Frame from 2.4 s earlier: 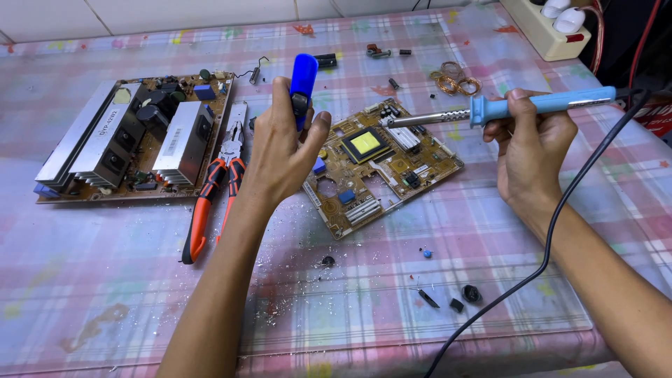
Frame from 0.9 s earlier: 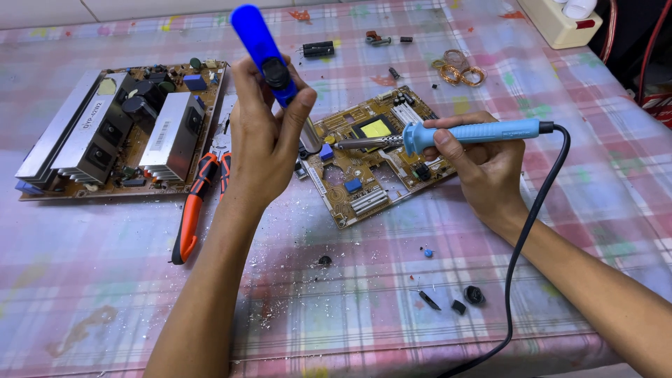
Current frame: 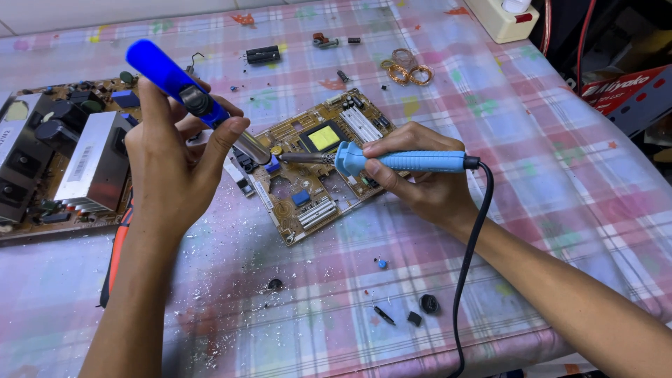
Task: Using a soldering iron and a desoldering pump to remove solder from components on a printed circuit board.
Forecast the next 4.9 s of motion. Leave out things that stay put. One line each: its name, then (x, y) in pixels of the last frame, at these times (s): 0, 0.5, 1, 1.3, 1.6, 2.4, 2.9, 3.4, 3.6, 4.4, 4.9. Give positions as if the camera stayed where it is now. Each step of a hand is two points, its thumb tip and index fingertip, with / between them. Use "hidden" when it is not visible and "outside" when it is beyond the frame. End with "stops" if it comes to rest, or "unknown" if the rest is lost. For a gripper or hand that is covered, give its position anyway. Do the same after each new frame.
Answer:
blue desoldering pump: (197, 103) (196, 102) (197, 102) (198, 103) (196, 101) (200, 101) (201, 101) (200, 101) (200, 101) (223, 119) (237, 131)
light blue soldering iron: (373, 161) (376, 160) (377, 160) (378, 160) (374, 159) (386, 145) (380, 132) (385, 133) (385, 132) (437, 143) (424, 150)
left hand: (244, 115)/(187, 104) (242, 115)/(189, 100) (244, 116)/(188, 96) (244, 117)/(188, 95) (244, 116)/(190, 97) (244, 116)/(193, 94) (244, 116)/(193, 87) (244, 115)/(199, 94) (243, 115)/(197, 94) (272, 146)/(228, 97) (282, 155)/(236, 100)
right hand: (368, 164)/(369, 154) (371, 161)/(371, 152) (372, 162)/(372, 154) (371, 163)/(371, 154) (370, 162)/(370, 153) (384, 145)/(383, 134) (389, 127)/(387, 122) (391, 122)/(389, 123) (390, 124)/(388, 125) (438, 126)/(435, 136) (424, 134)/(424, 146)

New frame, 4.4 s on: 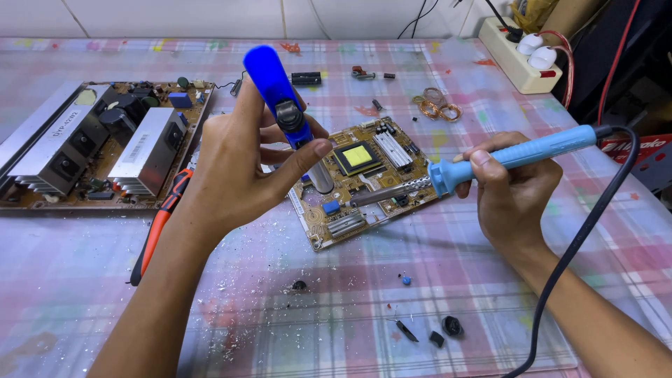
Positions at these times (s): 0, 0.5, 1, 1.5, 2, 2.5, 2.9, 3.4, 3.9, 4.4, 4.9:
blue desoldering pump: (290, 118) (296, 131) (298, 133) (294, 130) (290, 129) (289, 129) stops
light blue soldering iron: (472, 169) (458, 175) stops
left hand: (329, 147)/(297, 99) (334, 158)/(299, 105) (335, 163)/(307, 92) (329, 156)/(300, 111) (325, 155)/(292, 125) (326, 156)/(291, 126) (323, 154)/(292, 116) (323, 154)/(292, 109) (321, 152)/(296, 105) (321, 152)/(291, 109) (321, 151)/(289, 114)
right hand: (475, 153)/(470, 163) (461, 159)/(459, 172) (462, 161)/(459, 173) (460, 160)/(459, 170) (458, 159)/(457, 172) (463, 158)/(461, 170) (469, 158)/(466, 169) (466, 158)/(463, 168) (465, 159)/(462, 169) (467, 159)/(464, 169) (466, 159)/(467, 171)

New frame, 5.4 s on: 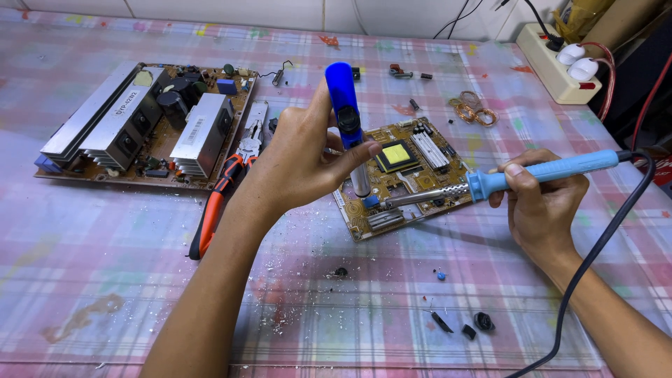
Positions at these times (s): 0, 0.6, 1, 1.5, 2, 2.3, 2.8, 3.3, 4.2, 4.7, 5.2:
right hand: (509, 166)/(508, 175) (513, 166)/(511, 176) (510, 166)/(506, 175) (504, 166)/(504, 177) (503, 157)/(504, 174) stops

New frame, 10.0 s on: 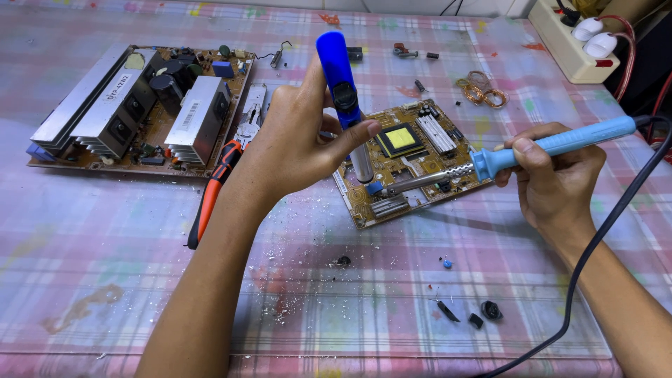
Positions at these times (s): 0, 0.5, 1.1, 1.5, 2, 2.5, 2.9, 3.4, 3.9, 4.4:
left hand: (383, 127)/(350, 84) (380, 126)/(355, 80) (368, 127)/(335, 98) (367, 127)/(334, 95) (369, 129)/(336, 101) (377, 127)/(342, 65) (387, 128)/(352, 57) (385, 128)/(352, 64) (385, 129)/(351, 66) (387, 130)/(355, 71)

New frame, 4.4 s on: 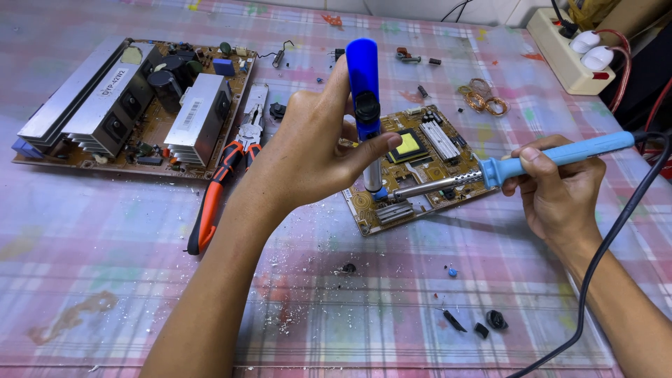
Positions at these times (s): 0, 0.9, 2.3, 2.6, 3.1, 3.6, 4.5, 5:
left hand: (403, 141)/(370, 79) (399, 143)/(366, 108) (396, 134)/(361, 100) (396, 137)/(368, 93) (397, 137)/(368, 94) (399, 139)/(367, 102) stops

